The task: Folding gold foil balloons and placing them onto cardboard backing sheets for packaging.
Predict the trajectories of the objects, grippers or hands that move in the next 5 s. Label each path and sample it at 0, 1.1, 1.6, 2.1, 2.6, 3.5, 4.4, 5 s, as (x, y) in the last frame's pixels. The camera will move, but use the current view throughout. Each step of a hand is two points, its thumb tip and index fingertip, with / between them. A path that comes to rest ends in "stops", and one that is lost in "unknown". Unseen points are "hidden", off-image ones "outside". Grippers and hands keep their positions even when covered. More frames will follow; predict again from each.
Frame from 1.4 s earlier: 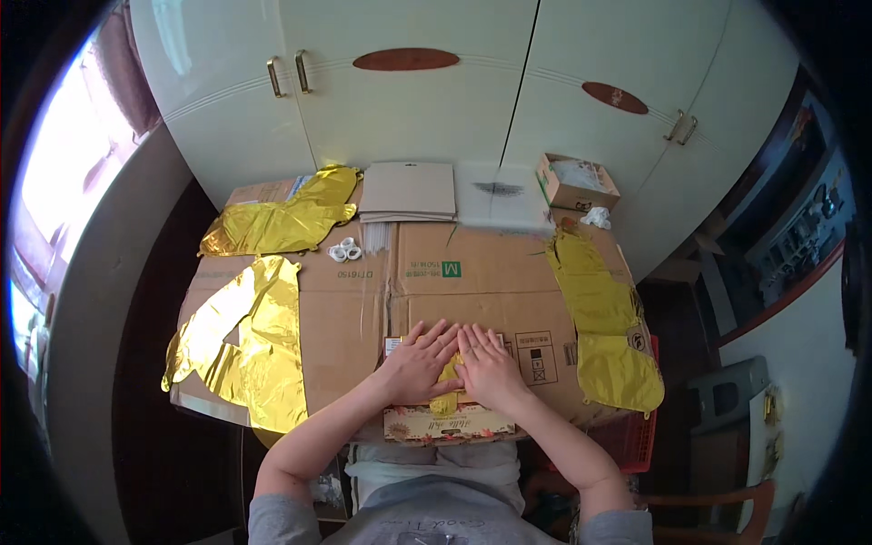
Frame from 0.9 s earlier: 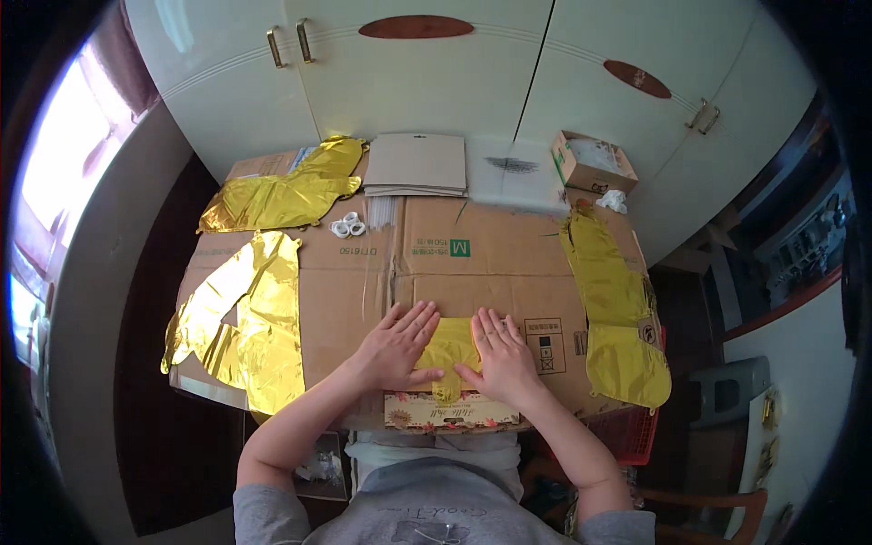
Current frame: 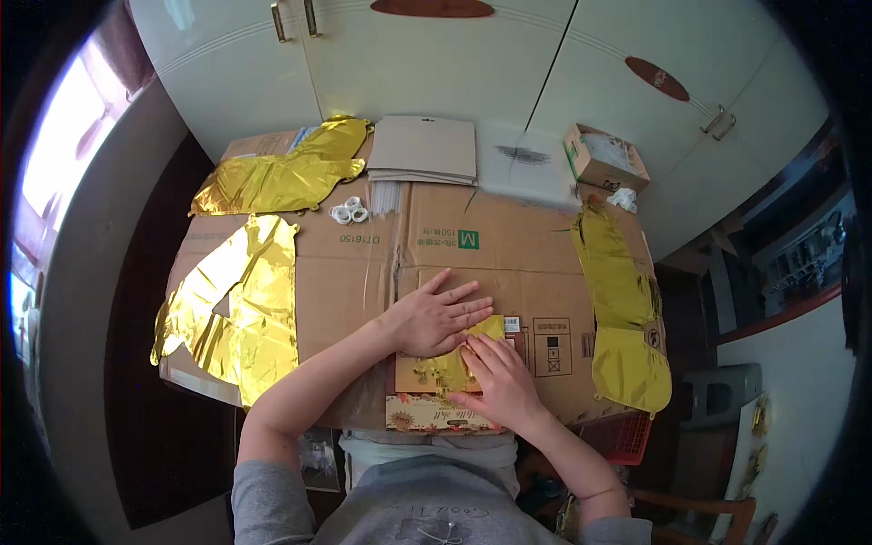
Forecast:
folded gold foil balloon: (451, 354) (451, 354) (451, 352) (460, 350) (461, 354) (462, 351) (457, 364) (452, 387)
cardboard backing sheet printed FALL: (439, 388) (439, 388) (439, 388) (439, 388) (443, 385) (485, 411) (579, 340) (579, 340)
left hand: (463, 338)/(489, 308) (464, 335)/(489, 310) (464, 334)/(489, 310) (466, 350)/(494, 313) (462, 359)/(493, 314) (465, 359)/(493, 317) (460, 365)/(490, 312) (420, 446)/(450, 386)
right hand: (451, 394)/(467, 352) (457, 360)/(461, 344) (463, 360)/(459, 354) (443, 398)/(445, 372) (435, 429)/(435, 388) (497, 464)/(489, 450) (496, 375)/(499, 349) (491, 445)/(485, 381)

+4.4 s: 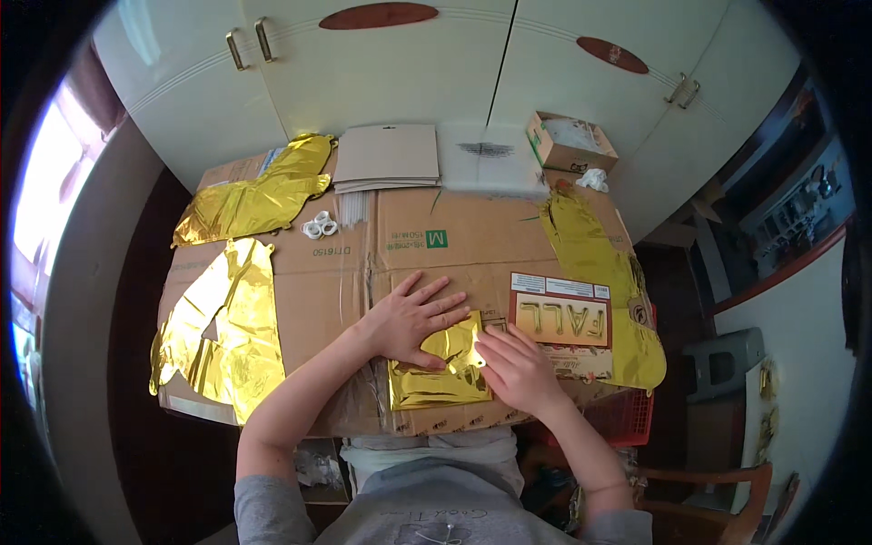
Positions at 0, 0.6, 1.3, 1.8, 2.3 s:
folded gold foil balloon: (440, 362) (439, 386) (448, 406) (391, 355) (432, 346)
cardboard backing sheet printed FALL: (561, 326) (561, 326) (561, 326) (528, 372) (502, 308)
left hand: (444, 364)/(468, 308) (413, 447)/(435, 385) (419, 426)/(422, 415) (363, 373)/(360, 365) (395, 376)/(388, 353)
right hand: (480, 369)/(479, 343) (484, 440)/(470, 376) (493, 406)/(489, 364) (525, 425)/(526, 395) (532, 345)/(523, 322)

